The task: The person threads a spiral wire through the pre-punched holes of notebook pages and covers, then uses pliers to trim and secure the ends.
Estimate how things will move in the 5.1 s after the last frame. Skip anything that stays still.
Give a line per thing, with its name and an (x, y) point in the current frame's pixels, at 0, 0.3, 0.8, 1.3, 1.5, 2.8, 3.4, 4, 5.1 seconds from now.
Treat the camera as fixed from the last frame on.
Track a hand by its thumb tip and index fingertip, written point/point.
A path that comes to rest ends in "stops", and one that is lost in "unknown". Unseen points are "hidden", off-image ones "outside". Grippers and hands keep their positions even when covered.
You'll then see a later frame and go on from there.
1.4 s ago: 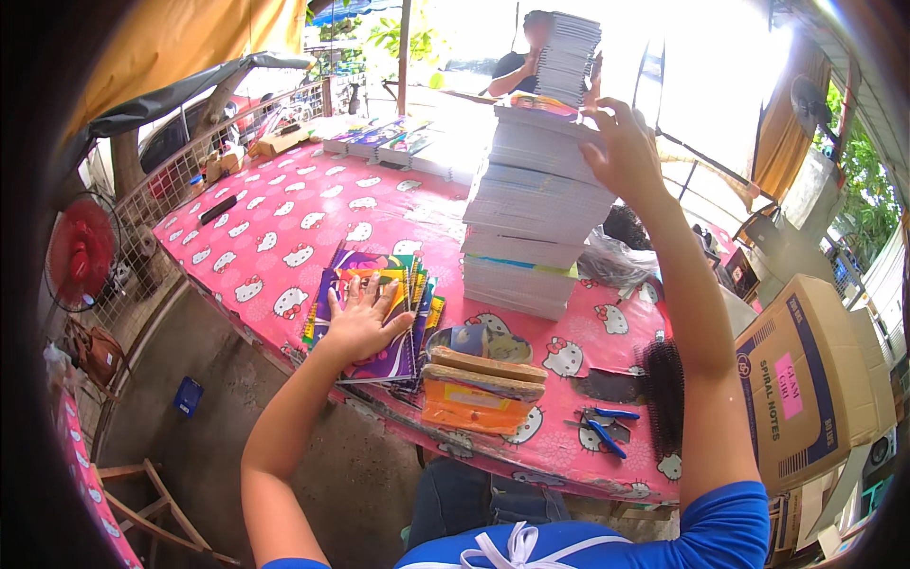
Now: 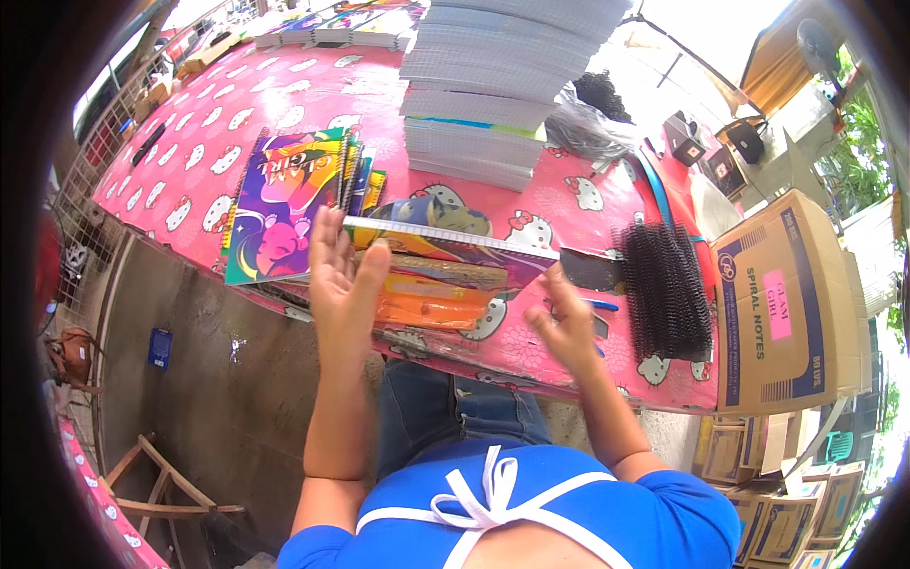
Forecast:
colorful punched notebook being bound: (448, 252) (455, 249) (455, 249) (449, 250) (449, 253) (460, 259) (466, 253) (461, 257) (480, 253)
black spiral coil: hidden (630, 242) (622, 254) (584, 265) (570, 261) (575, 277) (575, 277) (538, 250) (488, 237)
blue-gray camouflage rubber pad: (434, 213) (434, 213) (434, 213) (434, 213) (434, 213) (414, 209) (639, 227) (496, 198) (461, 191)
left hand: (376, 239)/(328, 207) (332, 210)/(306, 175) (493, 238)/(469, 169) (535, 267)/(525, 253) (529, 269)/(520, 253) (520, 284)/(508, 252) (521, 274)/(497, 240) (450, 253)/(377, 200) (380, 232)/(384, 207)
right hand: (520, 310)/(546, 257) (625, 251)/(633, 249) (619, 253)/(620, 229) (568, 270)/(572, 251) (567, 275)/(568, 254) (477, 241)/(464, 224) (603, 233)/(581, 215) (513, 218)/(511, 196) (490, 210)/(472, 178)

